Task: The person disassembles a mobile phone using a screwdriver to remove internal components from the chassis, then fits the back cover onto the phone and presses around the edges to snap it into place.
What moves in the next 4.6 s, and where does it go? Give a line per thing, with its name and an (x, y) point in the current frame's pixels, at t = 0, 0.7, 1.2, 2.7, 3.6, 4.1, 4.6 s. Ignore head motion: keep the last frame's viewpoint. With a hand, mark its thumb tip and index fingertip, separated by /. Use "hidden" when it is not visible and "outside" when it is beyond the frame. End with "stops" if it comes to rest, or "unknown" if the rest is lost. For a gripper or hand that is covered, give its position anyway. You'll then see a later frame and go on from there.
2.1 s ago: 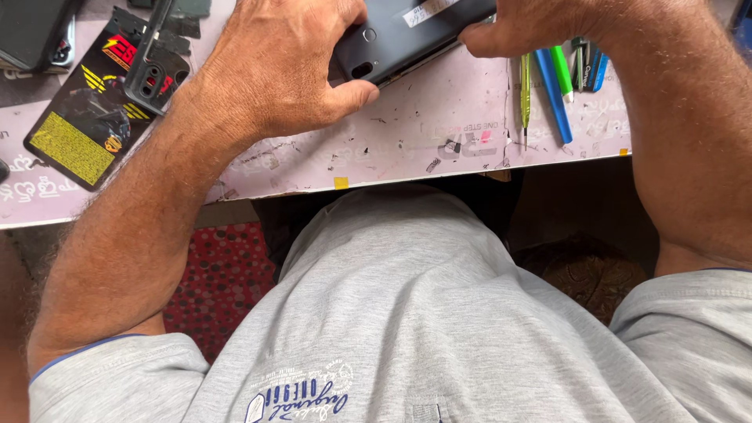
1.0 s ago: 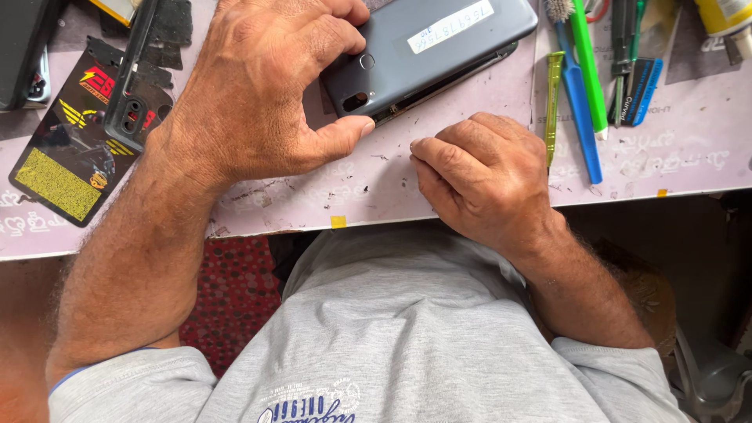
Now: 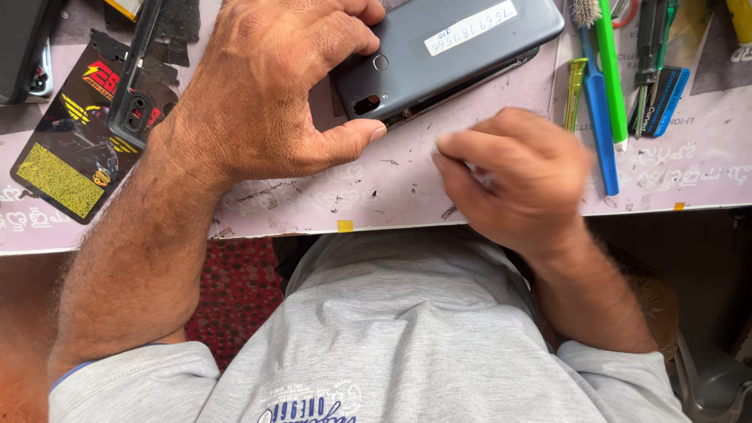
dark grey smartphone with white sticker: (444, 49) (446, 57) (434, 54) (438, 51) (433, 42) (385, 85) (329, 130)
left hand: (362, 125)/(355, 59) (369, 118)/(361, 44) (361, 111)/(354, 34) (361, 123)/(353, 28) (331, 241)/(297, 155) (360, 150)/(386, 40) (212, 98)/(370, 43)
right hand: (435, 146)/(449, 140) (515, 330)/(515, 309) (513, 350)/(517, 335) (497, 75)/outside (477, 115)/outside (446, 156)/(471, 45) (346, 282)/(343, 110)

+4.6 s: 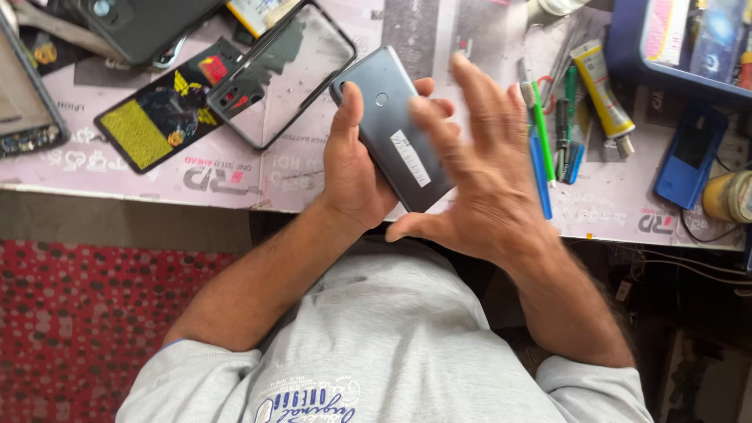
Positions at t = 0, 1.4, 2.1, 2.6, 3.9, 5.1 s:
dark grey smartphone with white sticker: (396, 129) (391, 126) (400, 130) (401, 133) (388, 115) (389, 111)
left hand: (340, 90)/(427, 88) (337, 77)/(418, 70) (345, 71)/(424, 77) (347, 73)/(429, 75) (308, 89)/(402, 63) (324, 101)/(413, 72)
right hand: (389, 238)/(421, 109) (383, 219)/(502, 56) unknown

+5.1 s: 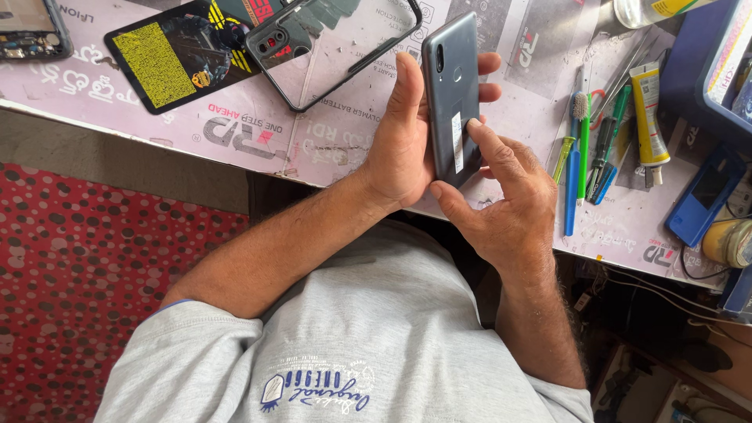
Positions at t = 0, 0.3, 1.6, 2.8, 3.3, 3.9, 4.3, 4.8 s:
dark grey smartphone with white sticker: (452, 101) (455, 101) (454, 104) (476, 156) (473, 157) (482, 158) (483, 157) (475, 144)
left hand: (392, 72)/(485, 63) (394, 73)/(482, 64) (462, 102)/(485, 58) (446, 171)/(443, 138) (444, 168)/(440, 145) (459, 173)/(467, 156) (464, 165)/(468, 157) (452, 121)/(447, 100)
right hand: (435, 186)/(471, 121) (436, 188)/(474, 122) (429, 194)/(478, 122) (500, 176)/(516, 164) (499, 180)/(512, 166) (491, 179)/(506, 160) (488, 176)/(503, 161) (513, 160)/(522, 131)

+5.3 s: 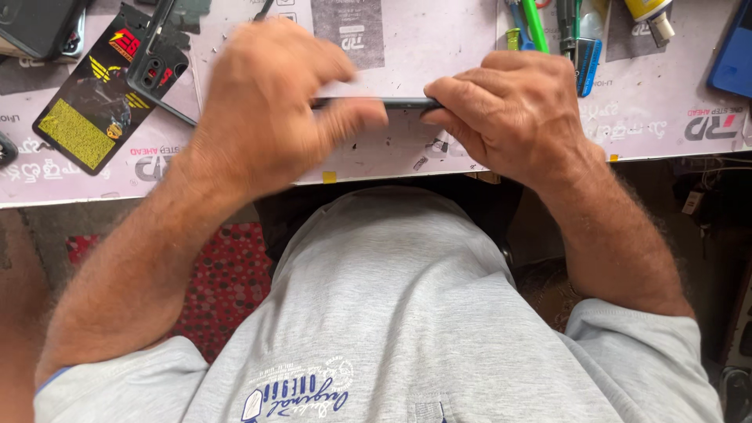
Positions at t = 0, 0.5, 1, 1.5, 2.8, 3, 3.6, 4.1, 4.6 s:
dark grey smartphone with white sticker: (397, 103) (404, 102) (412, 102) (435, 85) (409, 85) (380, 90) (383, 100) (385, 99) (420, 93)
left hand: (379, 124)/(343, 77) (386, 118)/(374, 98) (384, 113)/(376, 94) (381, 100)/(384, 83) (352, 74)/(358, 50) (331, 104)/(326, 68) (381, 115)/(378, 85) (380, 111)/(376, 90) (405, 86)/(428, 64)
right hand: (418, 116)/(437, 92) (419, 111)/(438, 90) (452, 115)/(463, 85) (465, 101)/(486, 79) (424, 117)/(442, 81) (415, 109)/(434, 91) (392, 113)/(397, 80) (393, 111)/(403, 85) (425, 102)/(432, 74)

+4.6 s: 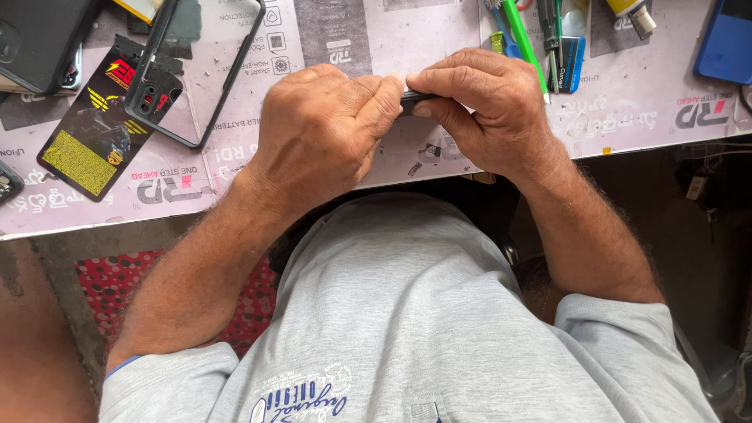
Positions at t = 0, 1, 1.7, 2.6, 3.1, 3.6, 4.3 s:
dark grey smartphone with white sticker: (402, 101) (409, 98) (419, 92) (376, 88) (373, 98) (378, 107) (397, 109)
left hand: (385, 96)/(405, 73) (406, 97)/(398, 82) (414, 117)/(411, 70) (349, 100)/(334, 61) (360, 109)/(356, 82) (359, 118)/(353, 91) (391, 116)/(390, 89)
right hand: (409, 109)/(413, 82) (434, 107)/(441, 76) (427, 109)/(438, 62) (396, 117)/(406, 88) (398, 106)/(406, 87) (407, 114)/(412, 90) (396, 112)/(406, 93)

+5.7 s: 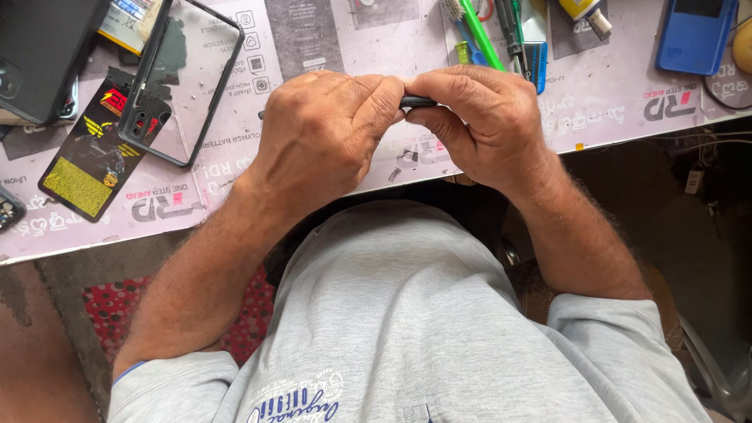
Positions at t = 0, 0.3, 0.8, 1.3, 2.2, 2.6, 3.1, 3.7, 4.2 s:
dark grey smartphone with white sticker: (394, 103) (390, 105) (392, 101) (395, 100) (421, 96) (421, 107) (397, 109) (362, 111) (342, 105)
left hand: (394, 112)/(391, 94) (403, 101)/(406, 86) (405, 100)/(409, 84) (400, 99)/(410, 84) (423, 105)/(422, 73) (421, 115)/(421, 88) (358, 108)/(360, 75) (329, 103)/(332, 71) (305, 100)/(288, 79)
right hand: (404, 115)/(413, 88) (411, 107)/(422, 88) (412, 111)/(425, 87) (414, 114)/(427, 85) (407, 119)/(430, 79) (404, 125)/(425, 94) (392, 129)/(405, 98) (368, 129)/(379, 107) (392, 104)/(397, 84)

